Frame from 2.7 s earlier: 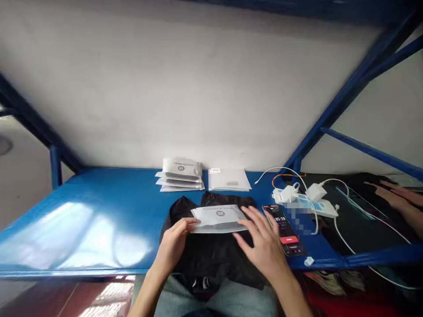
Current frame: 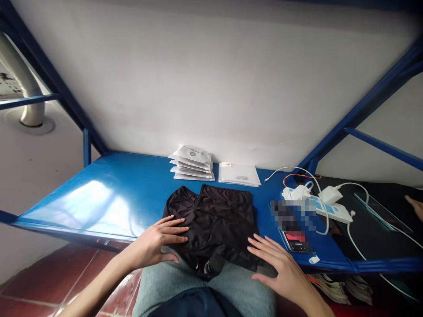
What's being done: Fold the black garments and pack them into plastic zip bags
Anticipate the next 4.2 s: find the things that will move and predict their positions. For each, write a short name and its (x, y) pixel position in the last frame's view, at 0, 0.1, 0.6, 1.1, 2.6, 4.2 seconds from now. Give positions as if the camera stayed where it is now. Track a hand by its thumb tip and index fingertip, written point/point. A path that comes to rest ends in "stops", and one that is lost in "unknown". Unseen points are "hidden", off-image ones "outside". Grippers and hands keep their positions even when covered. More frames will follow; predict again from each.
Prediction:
black garment: (211, 225) (211, 222) (218, 215) (207, 212) (222, 205) (278, 210)
left hand: (179, 258)/(189, 241) (175, 247)/(182, 243) (188, 218)/(185, 221) (183, 209)/(182, 199) (158, 206)/(159, 203) (260, 213)/(249, 209)
right hand: (256, 271)/(246, 247) (259, 267)/(249, 252) (262, 226)/(257, 225) (235, 220)/(230, 217) (203, 202)/(202, 194) (265, 216)/(286, 201)

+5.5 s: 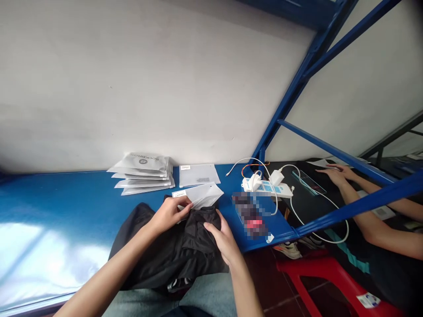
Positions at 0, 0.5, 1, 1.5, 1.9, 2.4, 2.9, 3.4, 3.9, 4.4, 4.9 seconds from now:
black garment: (204, 225) (204, 221) (201, 218) (198, 206) (195, 221) (200, 218) hidden hidden hidden hidden hidden
frosted zip bag with white label: (200, 195) (194, 195) (193, 197) (197, 197) (196, 207) (196, 206) (187, 209) (180, 208) (176, 199) (139, 161) (139, 161)
black garment: (165, 255) (165, 255) (165, 255) (165, 255) (165, 255) (165, 255) (165, 255) (165, 255) (165, 255) (165, 255) (181, 234)
left hand: (192, 205)/(192, 209) (194, 213)/(197, 212) (196, 215)/(199, 214) (198, 219)/(203, 216) (173, 219)/(184, 212) (177, 228)/(180, 231) (156, 226)/(160, 229) (140, 219)/(151, 221) (138, 228)/(147, 220) (152, 248)/(158, 222) (151, 203)/(151, 196)
right hand: (206, 222)/(210, 208) (200, 221)/(209, 204) (199, 209)/(207, 199) (202, 193)/(196, 195) (212, 228)/(218, 213) (191, 237)/(197, 220) (208, 217)/(205, 216) (208, 214)/(204, 215) (194, 201)/(168, 191) (121, 178)/(126, 159) (204, 197)/(207, 193)

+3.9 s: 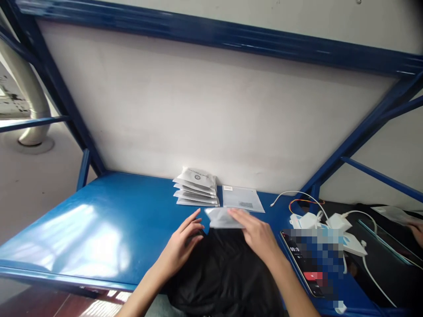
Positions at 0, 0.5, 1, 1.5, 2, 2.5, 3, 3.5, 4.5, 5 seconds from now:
frosted zip bag with white label: (226, 217) (195, 174) stops
black garment: (221, 273) (221, 273) (221, 257) (225, 254) (223, 263) (220, 260) (222, 262) (227, 258) (206, 252) (217, 249)
left hand: (200, 238)/(206, 232) (204, 263)/(211, 237) (202, 215)/(201, 209) (210, 210)/(210, 204) (193, 253)/(202, 244) (178, 296)/(193, 278) (181, 283)/(185, 281) (192, 250)/(188, 241) (151, 242)/(156, 235) (159, 242)/(159, 234)
right hand: (247, 226)/(226, 209) (184, 187)/(187, 172) (252, 222)/(253, 219) (257, 222)/(258, 214) (269, 263)/(256, 251) (268, 309)/(251, 288) (292, 297)/(272, 288) (270, 265)/(264, 257) (173, 285)/(158, 275) (228, 242)/(213, 228)

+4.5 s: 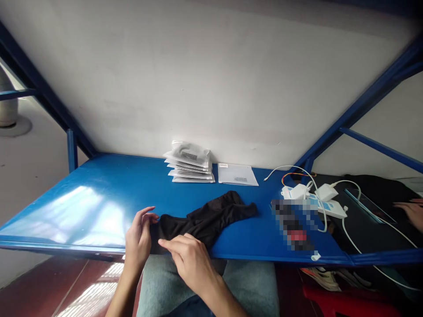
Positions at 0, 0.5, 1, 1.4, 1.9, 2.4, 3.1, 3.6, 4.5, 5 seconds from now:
black garment: (202, 222) (211, 218) (221, 212) (216, 216) (235, 212) (249, 230) (247, 222) (249, 214) (239, 194) (241, 202)
frosted zip bag with white label: (237, 174) (237, 174) (237, 174) (237, 174) (237, 174) (241, 173) (244, 190) (238, 186) (237, 189) (241, 196)
left hand: (149, 216)/(153, 209) (157, 215)/(157, 209) (160, 215)/(159, 209) (168, 215)/(166, 209) (233, 215)/(227, 213) (237, 184)/(240, 181) (239, 198)/(240, 200) (241, 204)/(244, 203) (243, 204)/(246, 203) (239, 204)/(239, 204)
right hand: (171, 249)/(156, 241) (221, 212)/(208, 201) (202, 218)/(195, 200) (225, 212)/(221, 200) (238, 219)/(249, 197) (254, 220)/(258, 202) (254, 210)/(250, 202) (250, 207)/(258, 195) (247, 190)/(244, 186) (247, 203)/(252, 196)

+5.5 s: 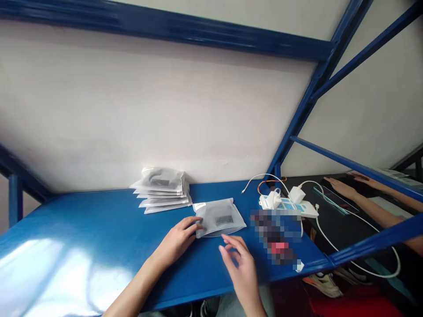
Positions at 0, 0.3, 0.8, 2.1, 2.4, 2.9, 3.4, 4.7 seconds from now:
frosted zip bag with white label: (219, 217) (217, 217) (213, 211) (208, 194) stops
left hand: (194, 234)/(204, 231) (198, 233)/(199, 237) (185, 221)/(196, 221) (200, 208)/(198, 192) (200, 208)/(199, 192) (200, 208)/(199, 193) (198, 204)/(198, 193) (209, 206)/(209, 201)
right hand: (222, 249)/(223, 237) (201, 236)/(199, 235) (230, 224)/(224, 215) (220, 194)/(217, 188) (221, 194)/(217, 188) (221, 194)/(217, 187) (226, 192)/(221, 183) (217, 201)/(218, 206)

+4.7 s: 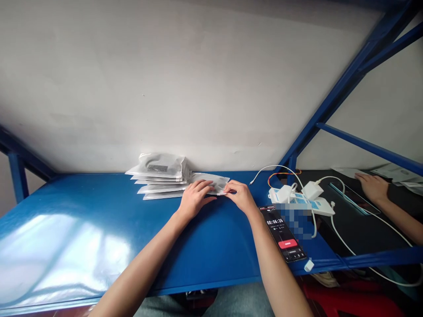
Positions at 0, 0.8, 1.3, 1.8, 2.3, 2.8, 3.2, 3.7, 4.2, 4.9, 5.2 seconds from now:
black garment: hidden hidden hidden hidden hidden hidden (215, 226) (222, 223) (213, 232) (199, 233) (187, 237)
left hand: (214, 196)/(214, 190) (211, 193)/(208, 193) (199, 189)/(198, 191) (200, 188)/(201, 189) (201, 187)/(202, 188) (202, 188)/(202, 191) (202, 187)/(203, 191) (241, 260)/(233, 221) (198, 232)/(199, 217) (168, 234)/(163, 214) (141, 243)/(148, 226)
right hand: (223, 191)/(224, 196) (226, 190)/(227, 194) (244, 184)/(237, 182) (219, 190)/(210, 185) (216, 189)/(210, 182) (213, 190)/(204, 183) (236, 233)/(212, 234) (242, 226)/(235, 216) (234, 241)/(224, 225) (225, 249)/(219, 236) (229, 238)/(224, 226)

